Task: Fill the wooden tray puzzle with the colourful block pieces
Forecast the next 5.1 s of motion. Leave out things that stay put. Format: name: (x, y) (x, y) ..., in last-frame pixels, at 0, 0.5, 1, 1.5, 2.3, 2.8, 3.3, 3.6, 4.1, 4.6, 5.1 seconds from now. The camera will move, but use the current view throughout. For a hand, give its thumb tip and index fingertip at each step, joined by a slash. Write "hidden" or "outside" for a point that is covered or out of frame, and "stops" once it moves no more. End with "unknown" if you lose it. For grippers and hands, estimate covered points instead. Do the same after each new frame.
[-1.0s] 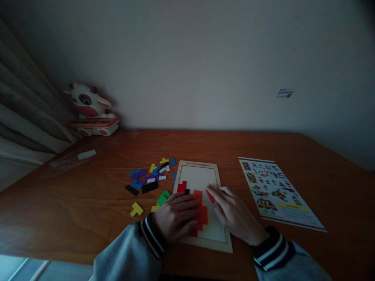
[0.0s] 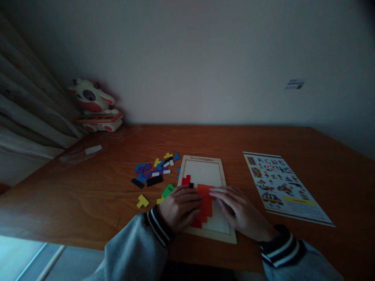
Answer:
yellow T-shaped piece: (143, 201) (143, 201) (143, 201) (142, 204) (188, 216) (212, 230) (209, 227) stops
left hand: (198, 212)/(204, 204) (175, 192)/(182, 186) (148, 172)/(152, 166) (148, 203)/(149, 190) (182, 214)/(188, 205) (202, 231)/(209, 224) (202, 232)/(204, 225) stops
right hand: (222, 202)/(209, 193) (227, 208)/(220, 198) (226, 207)/(219, 198) (227, 207)/(220, 198) (228, 225)/(222, 213) (227, 240)/(216, 231) (219, 239)/(210, 232) (219, 236)/(210, 229) (218, 236)/(209, 227) (218, 237)/(210, 229) (218, 237)/(210, 223)

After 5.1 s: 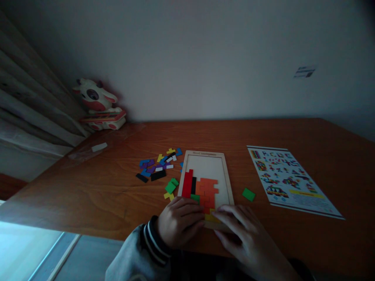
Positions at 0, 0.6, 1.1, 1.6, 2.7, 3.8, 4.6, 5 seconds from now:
green square piece: (248, 194) (248, 194) (248, 194) (248, 194) (249, 194) (229, 215) (225, 217) (226, 217)
green square piece: (171, 187) (171, 187) (171, 187) (171, 187) (168, 188) (188, 201) (185, 201) (194, 210)
left hand: (203, 222)/(207, 217) (202, 222)/(206, 217) (201, 218)/(204, 215) (197, 213)/(202, 208) (175, 187)/(173, 180) (189, 204)/(190, 196) (189, 204)/(190, 197) (199, 214)/(200, 205)
right hand: (221, 229)/(213, 215) (222, 228)/(215, 215) (231, 209)/(230, 198) (229, 210)/(228, 202) (242, 208)/(241, 197) (233, 227)/(224, 215) (230, 233)/(221, 221) (229, 229)/(224, 213)

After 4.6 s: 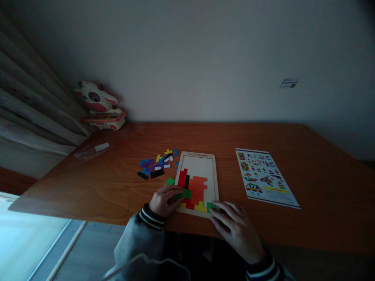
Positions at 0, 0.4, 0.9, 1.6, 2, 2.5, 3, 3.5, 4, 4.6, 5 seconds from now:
green square piece: (180, 195) (186, 202) (199, 203) (225, 190) (230, 190) (231, 191) (234, 191) stops
yellow T-shaped piece: (165, 191) (165, 191) (165, 191) (163, 191) (164, 190) (182, 197) (207, 201) (209, 202) (208, 192) (209, 198) (209, 198)
left hand: (182, 198)/(184, 192) (190, 205)/(191, 198) (198, 213)/(198, 199) (165, 193)/(167, 187) (167, 193)/(166, 185) (184, 197)/(185, 190) (204, 204)/(204, 199) (204, 208)/(207, 200) (201, 201)/(205, 198) (207, 210)/(210, 205) (208, 213)/(211, 206)
right hand: (214, 219)/(208, 211) (213, 216)/(210, 205) (202, 206)/(201, 199) (228, 198)/(228, 190) (232, 195)/(231, 185) (227, 198)/(226, 189) (213, 207)/(211, 204) (212, 207)/(209, 201) (213, 195)/(212, 194) (219, 194)/(218, 190) (224, 199)/(222, 193)

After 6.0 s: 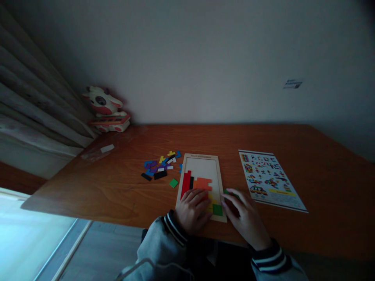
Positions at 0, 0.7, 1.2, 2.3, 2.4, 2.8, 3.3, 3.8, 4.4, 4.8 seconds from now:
purple puzzle piece: hidden hidden (162, 169) (182, 190) (192, 196) (212, 211) (220, 203) (224, 199) (228, 199) (230, 200)
left hand: (212, 213)/(212, 201) (183, 187)/(186, 180) (167, 171)/(170, 168) (186, 191)/(188, 187) (192, 199)/(195, 194) (207, 216)/(212, 213) (207, 212)/(209, 205) (158, 164)/(165, 159) (161, 161)/(160, 157) (170, 166)/(167, 161)
right hand: (224, 204)/(222, 195) (225, 205)/(223, 197) (225, 204)/(223, 196) (228, 204)/(225, 196) (226, 205)/(223, 199) (220, 215)/(216, 213) (225, 211)/(224, 210) (230, 202)/(228, 195) (232, 200)/(229, 193) (234, 198)/(233, 193)

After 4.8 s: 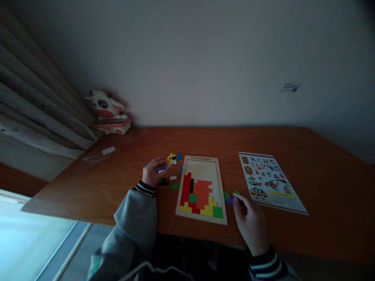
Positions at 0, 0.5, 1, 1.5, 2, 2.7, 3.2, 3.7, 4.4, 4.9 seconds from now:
yellow T-shaped piece: (169, 162) (213, 208) (217, 192) (213, 193) stops
black bar piece: (163, 183) (163, 183) (163, 183) (163, 183) (163, 183) (163, 184) (170, 187) (214, 204) (218, 198) (215, 195)
left hand: (171, 168)/(168, 163) (217, 225)/(214, 204) (210, 208)/(210, 199) (209, 209)/(211, 200) (209, 209)/(211, 201) (169, 188)/(169, 182) (174, 190)/(173, 182) (214, 220)/(219, 209) (213, 215)/(215, 206) (206, 206)/(209, 201)
right hand: (234, 200)/(233, 195) (217, 211)/(212, 204) (220, 194)/(220, 190) (214, 193)/(216, 186) (221, 195)/(219, 190) (222, 196)/(222, 191) (222, 198)/(222, 192) (216, 207)/(215, 197) (220, 196)/(219, 191) (222, 197)/(221, 191)

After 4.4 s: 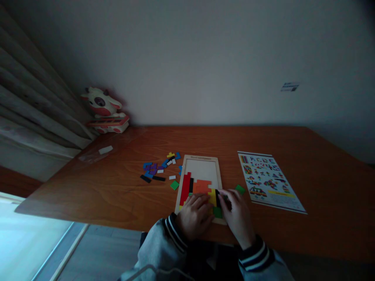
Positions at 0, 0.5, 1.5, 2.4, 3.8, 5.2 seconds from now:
yellow T-shaped piece: (171, 155) (171, 155) (172, 156) (171, 156) (212, 190) (213, 185)
left hand: (213, 216)/(214, 206) (205, 206)/(208, 201) (170, 156)/(170, 152) (170, 157)/(172, 154) (212, 196)/(213, 190) (193, 178)/(200, 177)

